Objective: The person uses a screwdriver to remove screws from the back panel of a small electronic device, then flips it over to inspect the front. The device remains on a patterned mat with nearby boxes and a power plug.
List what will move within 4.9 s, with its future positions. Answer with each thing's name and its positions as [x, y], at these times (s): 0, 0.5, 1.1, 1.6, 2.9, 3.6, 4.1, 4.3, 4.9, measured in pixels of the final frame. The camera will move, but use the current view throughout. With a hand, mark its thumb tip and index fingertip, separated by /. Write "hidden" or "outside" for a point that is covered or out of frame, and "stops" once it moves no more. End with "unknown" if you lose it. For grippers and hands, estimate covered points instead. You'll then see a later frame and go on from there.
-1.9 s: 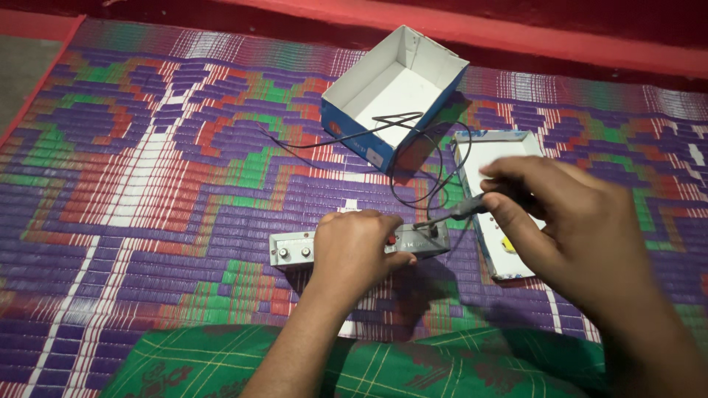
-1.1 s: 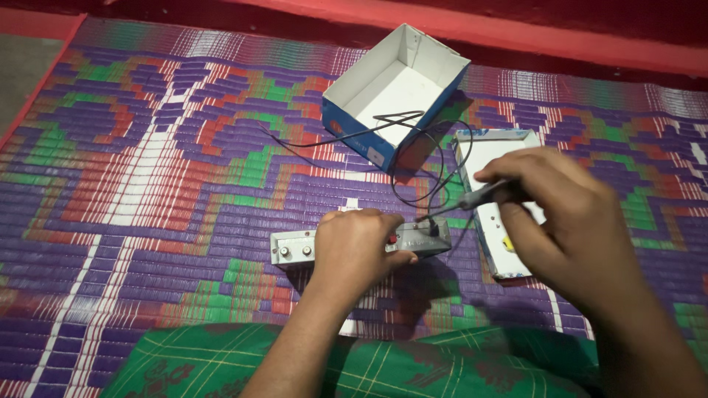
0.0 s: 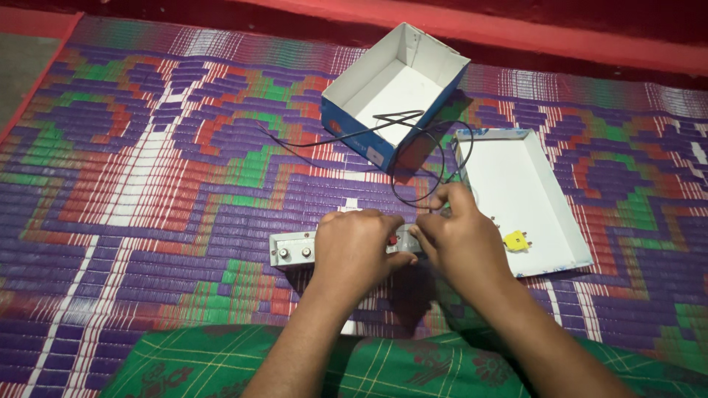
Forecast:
right hand: [413, 232]/[423, 225] [415, 232]/[422, 221] [420, 234]/[417, 210] [418, 234]/[417, 220] [492, 219]/[494, 213] [460, 195]/[456, 185] [421, 224]/[420, 208] [420, 225]/[420, 210] [419, 234]/[421, 212]

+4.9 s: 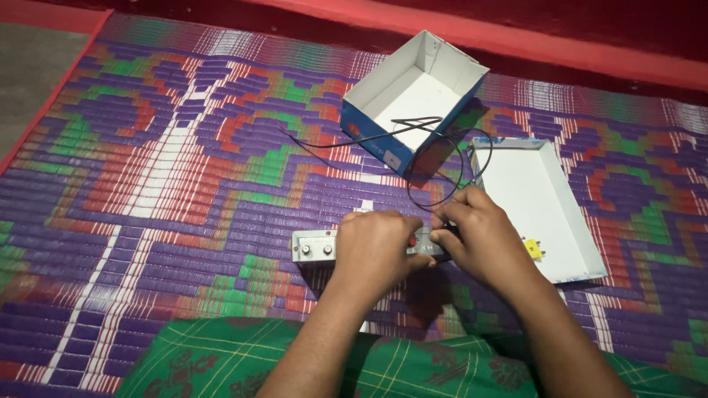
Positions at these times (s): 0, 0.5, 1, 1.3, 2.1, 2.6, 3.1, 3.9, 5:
dark-handled screwdriver: hidden hidden [506, 300] [498, 293] [489, 291] [496, 293] [515, 220] hidden [516, 215]
left hand: [430, 265]/[415, 234] [432, 267]/[416, 233] [432, 266]/[415, 235] [431, 266]/[414, 235] [430, 266]/[416, 238] [432, 263]/[426, 225] [433, 263]/[421, 225] [430, 263]/[428, 229] [431, 265]/[428, 226]
right hand: [435, 237]/[439, 214] [436, 231]/[437, 217] [436, 230]/[437, 218] [439, 232]/[440, 226] [437, 233]/[437, 229] [443, 226]/[440, 215] [530, 197]/[533, 177] [456, 241]/[451, 223] [530, 201]/[541, 189]

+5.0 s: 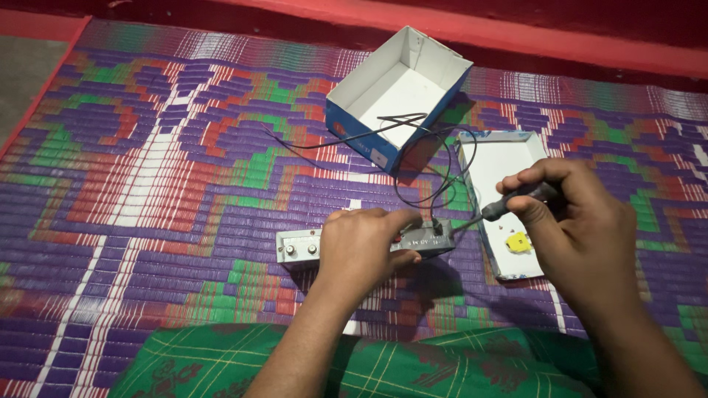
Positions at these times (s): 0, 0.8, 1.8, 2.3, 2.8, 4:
dark-handled screwdriver: [498, 208] [486, 202] [483, 200] stops
left hand: [419, 262]/[413, 223] [419, 260]/[405, 220] [418, 262]/[404, 221] [419, 261]/[404, 221] [418, 261]/[402, 219] [416, 259]/[396, 224]
right hand: [511, 193]/[521, 181] [507, 192]/[511, 178] [508, 187]/[509, 173] [496, 198]/[517, 171] [509, 201]/[503, 177] [491, 194]/[522, 176]

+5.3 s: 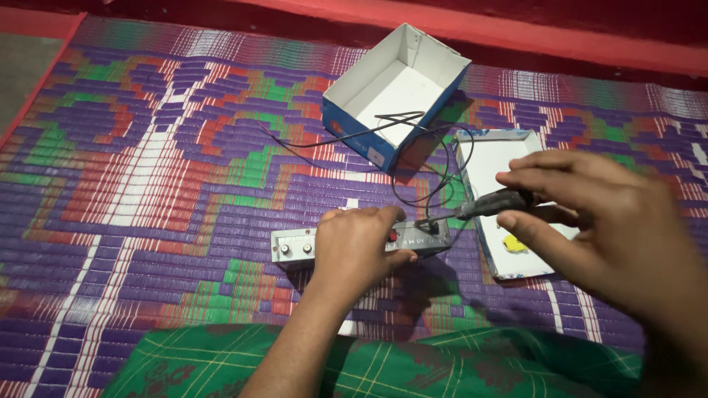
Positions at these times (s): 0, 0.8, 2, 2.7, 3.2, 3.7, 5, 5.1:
right hand: [509, 218]/[509, 178] [493, 198]/[512, 177] [489, 191]/[520, 170] [486, 195]/[521, 172] [487, 192]/[523, 171] [496, 192]/[512, 163] [468, 205]/[511, 196] [460, 212]/[511, 215]

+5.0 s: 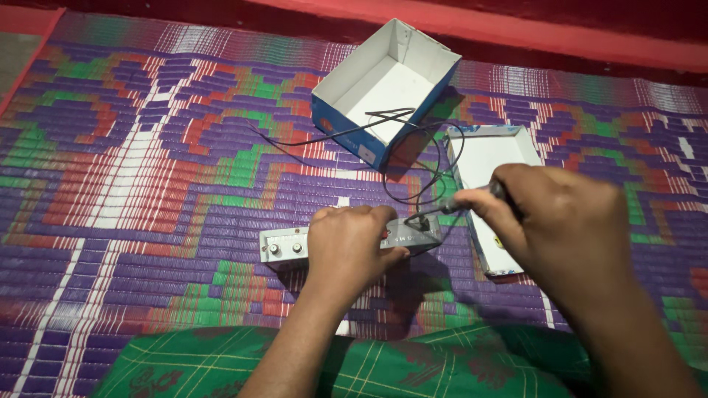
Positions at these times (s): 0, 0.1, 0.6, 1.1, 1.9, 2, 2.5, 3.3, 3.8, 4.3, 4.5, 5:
dark-handled screwdriver: [460, 202] [460, 209] [467, 209] [468, 198] [467, 201] [467, 202] [466, 201] [465, 202] [459, 210] [436, 203] [440, 199] [448, 237]
right hand: [457, 201]/[499, 191] [449, 208]/[500, 210] [477, 178]/[507, 206] [497, 204]/[478, 181] [497, 203]/[473, 179] [496, 204]/[473, 180] [495, 206]/[472, 183] [493, 208]/[466, 187] [472, 221]/[452, 205] [464, 197]/[439, 189] [472, 196]/[456, 186] [444, 244]/[481, 251]

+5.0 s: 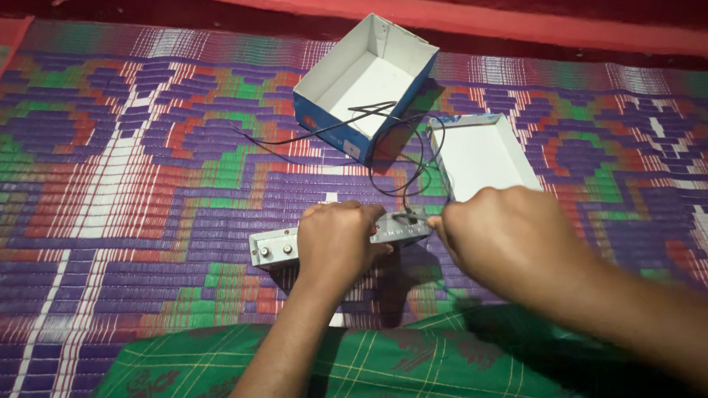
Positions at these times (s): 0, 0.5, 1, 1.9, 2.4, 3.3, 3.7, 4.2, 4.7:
dark-handled screwdriver: [436, 224] [456, 235] [445, 258] [443, 259] [444, 259] [441, 259] [430, 257] [439, 266] [431, 264]
left hand: [389, 251]/[376, 224] [387, 249]/[375, 222] [391, 252]/[371, 222] [392, 251]/[373, 225] [391, 254]/[371, 224] [371, 235]/[373, 222] stops
right hand: [432, 231]/[469, 236] [455, 234]/[470, 256] [442, 265]/[443, 243] [438, 266]/[441, 247] [437, 266]/[443, 248] [446, 278]/[445, 255] [431, 282]/[438, 267] [443, 263]/[432, 275] [429, 267]/[423, 269]

